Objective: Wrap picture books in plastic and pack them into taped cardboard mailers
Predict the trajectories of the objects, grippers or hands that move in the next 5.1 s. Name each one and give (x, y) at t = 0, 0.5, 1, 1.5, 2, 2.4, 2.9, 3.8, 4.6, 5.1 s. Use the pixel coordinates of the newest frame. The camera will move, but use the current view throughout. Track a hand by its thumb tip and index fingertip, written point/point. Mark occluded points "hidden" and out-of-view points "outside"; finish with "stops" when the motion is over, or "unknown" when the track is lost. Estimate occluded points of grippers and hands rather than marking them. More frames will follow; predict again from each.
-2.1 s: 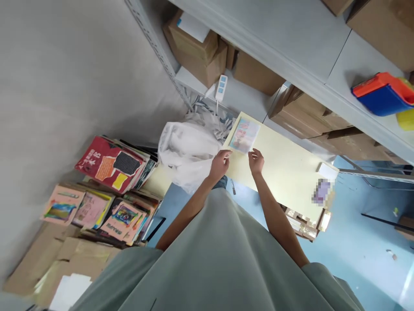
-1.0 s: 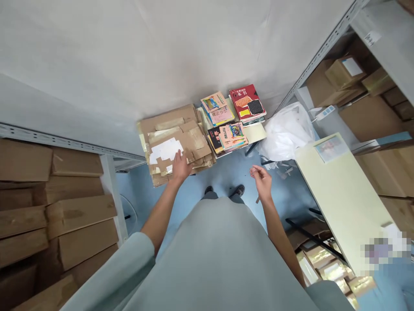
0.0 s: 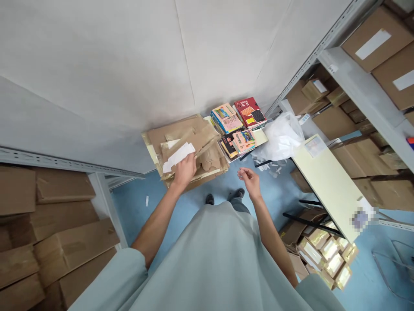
small brown cardboard mailer box with white labels: (189, 149) (196, 98) (313, 147) (357, 186) (366, 178) (362, 166) (362, 172) (358, 177) (359, 176) (355, 178)
left hand: (194, 158)/(194, 156) (194, 125)/(189, 136) (322, 149)/(305, 152) (348, 181)/(338, 180) (370, 169)/(356, 167) (371, 165)/(365, 160) (358, 162)/(356, 160) (355, 167)/(344, 162) (349, 168)/(344, 164) (345, 169)/(341, 166)
right hand: (241, 169)/(239, 169) (258, 168)/(254, 167) (326, 181)/(315, 177) (376, 197)/(374, 196) (383, 189)/(367, 190) (376, 179)/(361, 185) (382, 186)/(367, 191) (382, 194)/(368, 197) (384, 191)/(371, 195) (379, 194)/(368, 200)

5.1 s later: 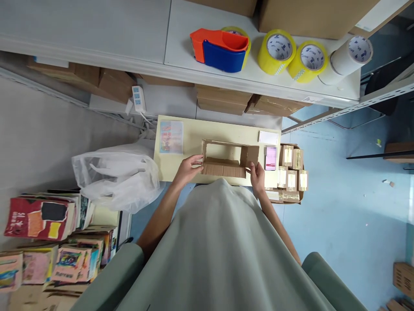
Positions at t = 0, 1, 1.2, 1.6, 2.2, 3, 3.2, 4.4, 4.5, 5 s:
small brown cardboard mailer box with white labels: (225, 159) (224, 156) (224, 156) (224, 156) (225, 155) (224, 156) (223, 156) (222, 151) stops
orange and blue tape dispenser: (221, 50) (221, 50) (221, 50) (221, 50) (221, 50) (221, 50) (221, 50) (218, 50) (220, 48) (215, 94)
left hand: (203, 167)/(204, 157) (206, 164)/(205, 145) (218, 165)/(210, 140) (217, 165)/(211, 144) (207, 157)/(209, 153) (205, 157)/(206, 154) (205, 156)/(207, 153) (193, 92)/(195, 74) (186, 86)/(189, 68) (154, 126)/(159, 108)
right hand: (252, 162)/(252, 169) (245, 164)/(246, 159) (246, 165)/(246, 158) (235, 171)/(239, 160) (245, 158)/(242, 156) (243, 161)/(241, 157) (242, 159)/(239, 158) (217, 63)/(226, 42) (208, 55)/(222, 34) (203, 105)/(224, 91)

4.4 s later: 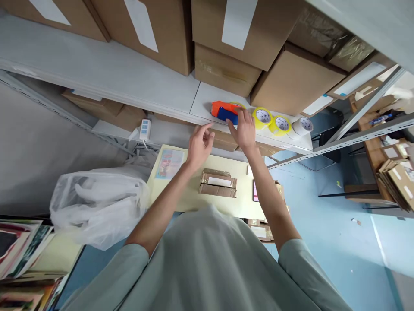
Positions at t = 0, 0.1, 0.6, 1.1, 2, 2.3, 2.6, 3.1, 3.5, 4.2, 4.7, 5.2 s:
orange and blue tape dispenser: (227, 112) (228, 111) (223, 136) (214, 174) (204, 179) (204, 181) (205, 183) (211, 197) (211, 202) (217, 187) (220, 187) (221, 188)
left hand: (211, 134)/(214, 124) (209, 131)/(212, 121) (180, 153)/(186, 141) (169, 168)/(177, 164) (171, 183)/(168, 177) (172, 185)/(172, 178) (173, 187)/(175, 180) (179, 185)/(185, 186) (189, 190)/(193, 195) (202, 179)/(202, 184) (202, 187)/(201, 179) (209, 187)/(211, 178)
right hand: (227, 120)/(233, 110) (221, 114)/(230, 105) (214, 143)/(228, 135) (201, 186)/(213, 170) (197, 193)/(208, 177) (198, 194)/(208, 177) (200, 196)/(209, 179) (201, 208)/(210, 191) (201, 207)/(214, 200) (206, 188)/(221, 188) (209, 188)/(223, 187) (211, 189)/(225, 187)

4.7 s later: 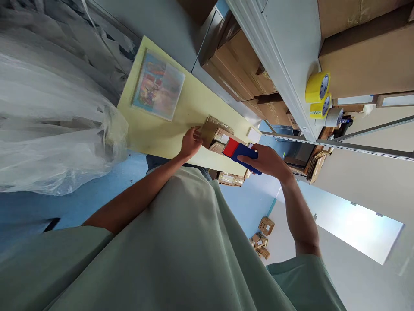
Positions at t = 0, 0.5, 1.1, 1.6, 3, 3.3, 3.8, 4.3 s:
small brown cardboard mailer box with white labels: (219, 137) (226, 140) (245, 148) (246, 147) (236, 147) (235, 147) (234, 149) (225, 148)
orange and blue tape dispenser: (242, 155) (241, 156) (243, 154) (238, 152) (245, 162) (244, 161) (242, 161) (259, 150)
left hand: (201, 140)/(201, 128) (214, 143)/(218, 133) (206, 144)/(213, 133) (214, 136)/(209, 133) (209, 133)/(207, 133) (210, 134)/(208, 135) (211, 136)/(208, 136) (215, 132)/(214, 125)
right hand: (237, 156)/(249, 159) (237, 157)/(248, 157) (238, 156)/(244, 158) (237, 152)/(238, 150) (245, 163)/(245, 162) (244, 163)/(245, 162) (239, 162)/(242, 161) (257, 153)/(260, 155)

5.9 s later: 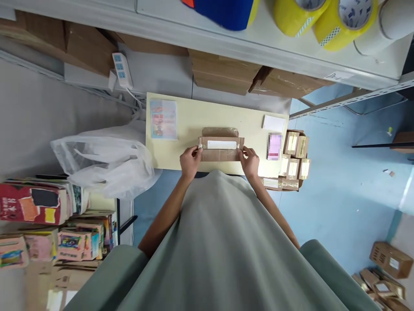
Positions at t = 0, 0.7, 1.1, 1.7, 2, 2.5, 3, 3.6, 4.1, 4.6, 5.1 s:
small brown cardboard mailer box with white labels: (221, 146) (224, 134) (224, 139) (227, 135) (224, 140) (224, 144) (224, 140) (227, 142) stops
plastic-wrapped picture book: (163, 119) (163, 119) (163, 119) (163, 119) (163, 119) (163, 119) (163, 119) (163, 119) (163, 120) (166, 119) (205, 137)
left hand: (201, 149)/(200, 148) (201, 150)/(203, 147) (196, 144)/(198, 138) (195, 136)/(198, 135) (206, 145)/(199, 141) (209, 151)/(202, 148) (207, 153)/(200, 141) (182, 140)/(174, 132) (172, 121)/(153, 119) (169, 125)/(162, 119) (207, 149)/(195, 137)
right hand: (240, 150)/(241, 147) (246, 154)/(243, 152) (251, 145)/(249, 144) (256, 143)/(250, 142) (250, 147)/(246, 146) (244, 136)/(245, 130) (240, 122)/(244, 132) (254, 124)/(259, 126) (256, 144)/(261, 144) (225, 136)/(228, 137) (220, 144)/(220, 138)

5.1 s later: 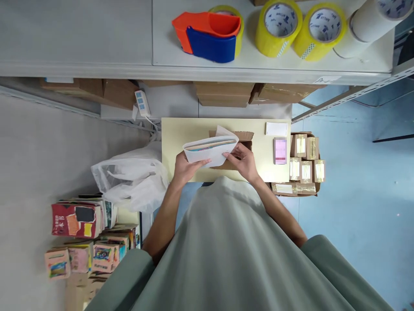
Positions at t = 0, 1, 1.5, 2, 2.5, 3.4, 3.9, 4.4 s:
small brown cardboard mailer box with white labels: (233, 149) (231, 152) (232, 152) (233, 154) (233, 153) (228, 159) (221, 161) (196, 176)
plastic-wrapped picture book: (210, 149) (226, 149) (228, 154) (232, 152) (232, 152) hidden hidden hidden
left hand: (213, 159)/(203, 150) (214, 160)/(211, 149) (214, 160)/(213, 149) (219, 168)/(215, 155) (221, 164)/(214, 144) (212, 158)/(213, 152) (209, 150)/(210, 145) (151, 85)/(159, 75)
right hand: (223, 153)/(224, 149) (239, 146)/(231, 144) (234, 150)/(228, 150) (253, 141)/(250, 138) (248, 150)/(248, 149) (247, 158)/(246, 156) (244, 144)/(245, 140) (200, 48)/(216, 25)

